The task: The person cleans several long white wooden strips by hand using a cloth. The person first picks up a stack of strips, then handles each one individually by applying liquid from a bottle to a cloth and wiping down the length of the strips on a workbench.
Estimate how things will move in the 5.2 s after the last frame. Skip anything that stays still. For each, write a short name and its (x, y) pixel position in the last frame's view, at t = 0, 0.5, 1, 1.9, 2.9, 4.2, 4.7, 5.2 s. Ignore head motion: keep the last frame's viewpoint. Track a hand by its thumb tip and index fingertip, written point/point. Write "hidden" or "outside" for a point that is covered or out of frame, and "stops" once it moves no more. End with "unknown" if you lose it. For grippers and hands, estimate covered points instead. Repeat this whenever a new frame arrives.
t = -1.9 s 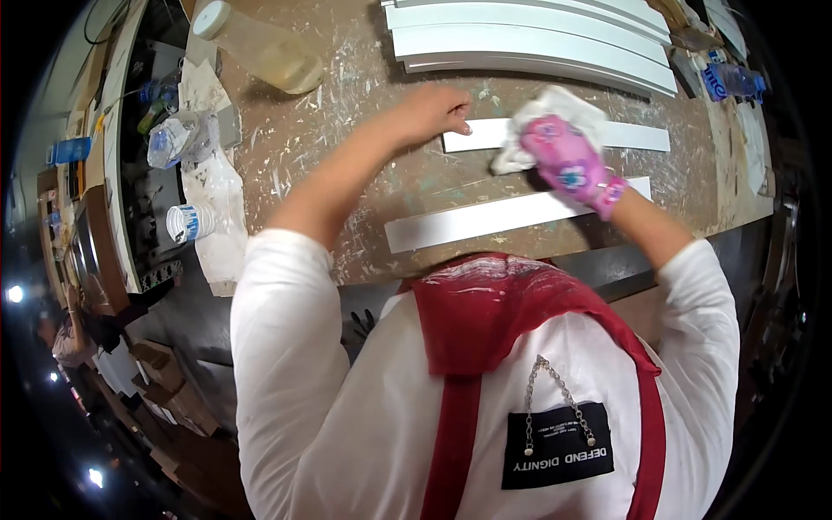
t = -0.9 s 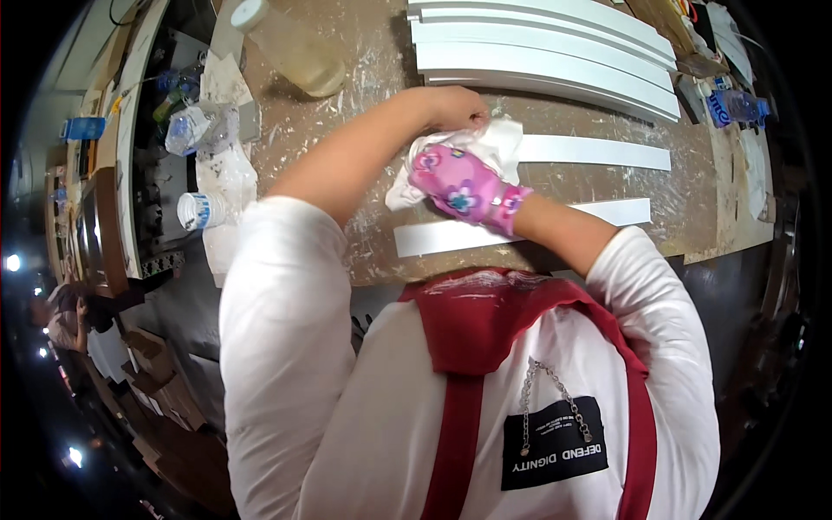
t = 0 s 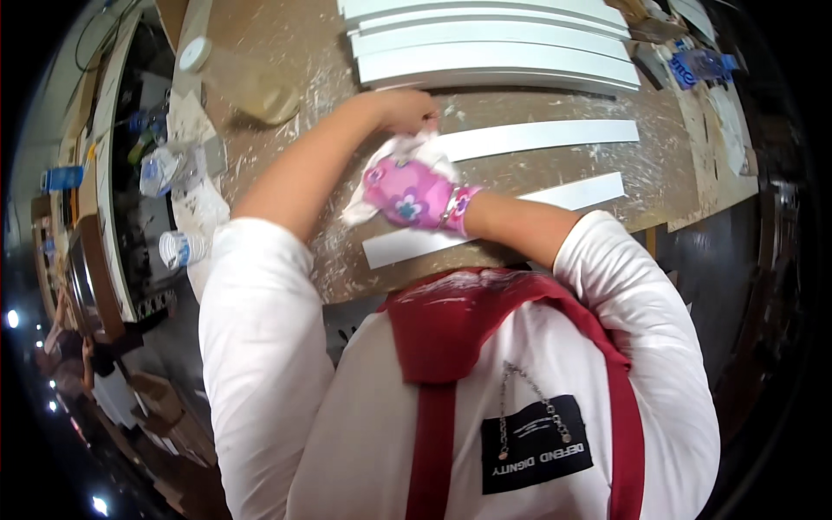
white cloth: (403, 169) (443, 147) (444, 143) (600, 114) (614, 124) (622, 151) stops
white wooden strip: (526, 135) (530, 139) (528, 133) (510, 133) (527, 132) (543, 141) stops
left hand: (423, 134)/(418, 131) (433, 137)/(438, 134) (432, 142)/(434, 135) (420, 147)/(407, 141) (453, 164)/(461, 134) (478, 168)/(483, 127) (558, 149)/(552, 128) (552, 147)/(547, 124)
right hand: (387, 205)/(381, 194) (424, 178)/(423, 171) (430, 181)/(422, 165) (600, 126)/(594, 112) (598, 130)/(596, 125) (621, 135)/(626, 124) (619, 134)/(621, 129) (613, 137)/(613, 122)

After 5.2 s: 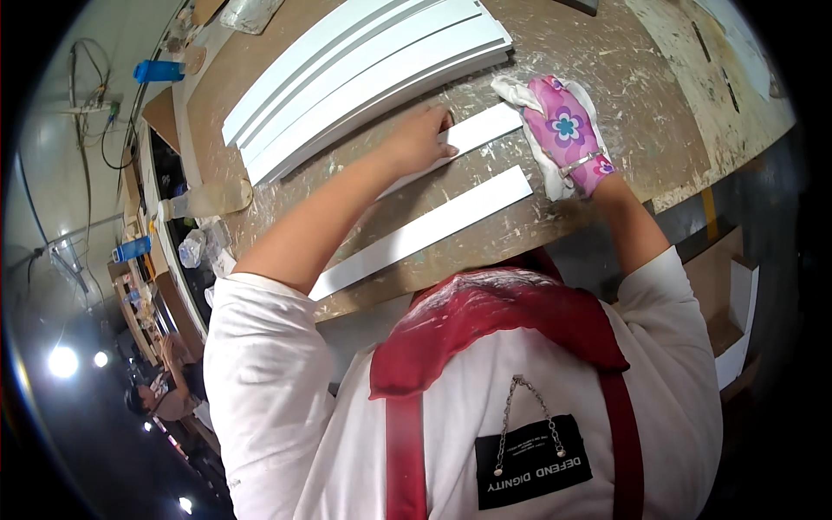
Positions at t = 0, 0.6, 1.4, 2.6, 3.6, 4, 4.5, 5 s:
white cloth: (546, 127) (547, 129) (602, 88) (579, 124) (568, 119) (563, 117) (592, 97) (580, 99)
white wooden strip: (439, 148) (436, 152) (416, 162) (438, 152) (439, 154) (419, 159) (454, 135) (393, 159)
left hand: (454, 153)/(445, 128) (461, 147)/(449, 127) (387, 201)/(379, 169) (502, 115)/(488, 104) (518, 120)/(501, 99) (391, 182)/(383, 157) (316, 233)/(301, 207) (300, 235)/(285, 216)
right hand: (530, 109)/(527, 90) (526, 115)/(526, 96) (601, 92)/(600, 85) (555, 105)/(553, 97) unknown

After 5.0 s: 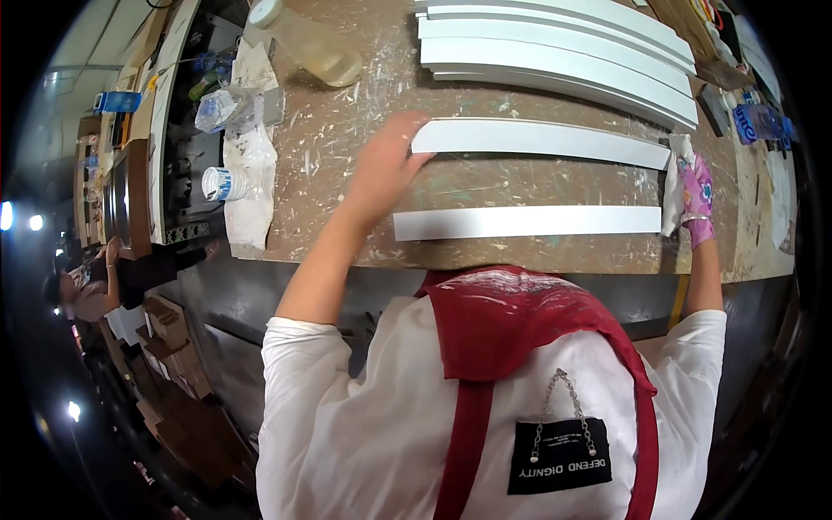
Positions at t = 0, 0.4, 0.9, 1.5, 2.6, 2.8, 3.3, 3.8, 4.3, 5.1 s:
white cloth: (677, 179) (520, 148) (625, 141) (658, 148) (650, 143) (649, 146) (656, 149) (634, 158) (486, 116) (660, 170)
white wooden strip: (549, 138) (526, 153) (498, 136) (502, 137) (493, 127) (490, 128) (494, 127) (495, 128) (485, 130) (482, 128)
gray sanding block: (273, 105) (273, 105) (273, 103) (375, 147) (443, 129) (320, 156) (389, 133) (277, 146) stops
left hand: (431, 154)/(425, 121) (421, 186)/(416, 146) (287, 107)/(273, 101) (375, 159)/(366, 128) (457, 150)/(456, 122) (330, 169)/(316, 143) (400, 148)/(394, 117) (348, 149)/(341, 117) (358, 162)/(354, 127) (329, 179)/(341, 174)
right hand: (683, 162)/(682, 150) (546, 177)/(521, 148) (635, 165)/(627, 130) (608, 155)/(609, 123) (607, 151)/(610, 121) (605, 150)/(608, 120) (608, 152)/(611, 122) (633, 165)/(634, 133) (482, 142)/(476, 121) (666, 160)/(663, 139)

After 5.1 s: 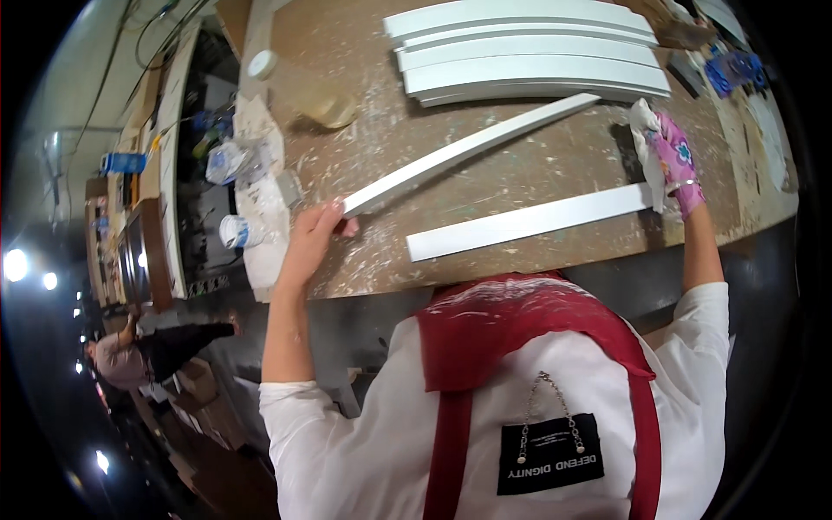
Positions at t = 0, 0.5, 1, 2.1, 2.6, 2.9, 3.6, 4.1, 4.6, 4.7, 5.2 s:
white cloth: (647, 146) (437, 157) (600, 143) (636, 156) (636, 156) (636, 156) (636, 156) (638, 150) (701, 187) (745, 185) (684, 145)
white wooden strip: (474, 143) (465, 167) (469, 197) (429, 181) (458, 199) (512, 225) (544, 215) stops
left hand: (342, 212)/(352, 207) (382, 249)/(373, 245) (343, 257)/(353, 264) (302, 214)/(317, 183) (336, 212)/(333, 185) (418, 253)/(415, 221) (428, 272)/(416, 214) (501, 244)/(503, 200) (495, 243)/(502, 203) (492, 244)/(499, 206) (460, 244)/(454, 197)
right hand: (651, 134)/(644, 116) (473, 188)/(443, 165) (594, 117)/(593, 104) (549, 185)/(534, 140) (583, 215)/(571, 171) (605, 228)/(595, 187) (646, 149)/(657, 114) (650, 152)/(648, 138) (738, 180)/(737, 180) (762, 181)/(763, 178) (646, 199)/(649, 149)

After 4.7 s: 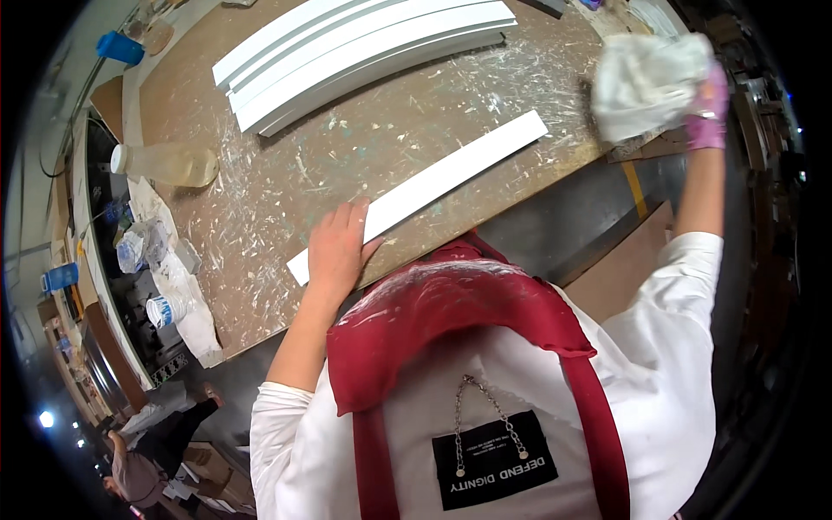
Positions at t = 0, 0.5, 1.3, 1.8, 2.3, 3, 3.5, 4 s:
white cloth: (647, 86) (557, 67) stops
white wooden strip: (422, 188) (419, 191) (383, 198) (389, 197) (377, 195) (375, 192) (375, 197) (388, 196)
gray sanding block: (187, 255) (187, 255) (187, 255) (193, 253) (410, 203) (384, 208) (192, 277) (197, 260)
left hand: (375, 240)/(365, 202) (343, 252)/(316, 210) (300, 253)/(285, 220) (192, 240)/(183, 244) (422, 221)/(407, 194) (402, 214)/(390, 194) (195, 272)/(179, 269) (308, 253)/(292, 217)
right hand: (665, 75)/(666, 72) (523, 137)/(509, 84) (501, 172)/(492, 139) (502, 173)/(494, 141) (494, 177)/(482, 141) (492, 174)/(486, 141) (492, 175)/(490, 145) (490, 180)/(491, 148)

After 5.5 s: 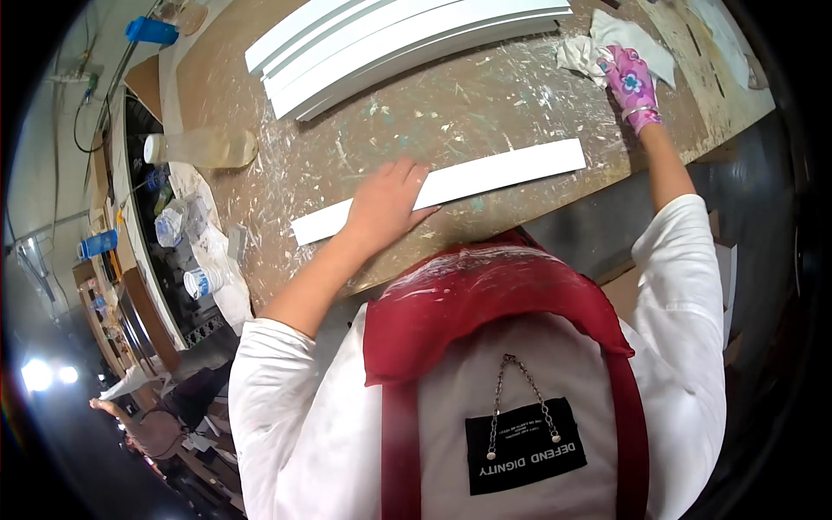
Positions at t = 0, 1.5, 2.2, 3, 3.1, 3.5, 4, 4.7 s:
white cloth: (614, 52) (576, 38) (595, 80) (491, 69) (507, 61) (654, 51) (370, 145) (332, 182)
white wooden strip: (422, 39) (401, 42) (448, 99) (441, 91) (438, 97) (431, 93) (433, 83) (433, 83)
left hand: (431, 209)/(427, 167) (303, 123)/(277, 101) (358, 175)/(342, 144) (398, 143)/(381, 109) (399, 144)/(383, 114) (402, 135)/(386, 100) (321, 119)/(328, 114) (269, 180)/(265, 155)
right hand: (603, 61)/(607, 45) (595, 3)/(575, 1) (602, 57)/(598, 47) (448, 112)/(431, 101) (496, 97)/(481, 86) (668, 25)/(664, 13) (562, 50)/(552, 27) (340, 176)/(329, 167)

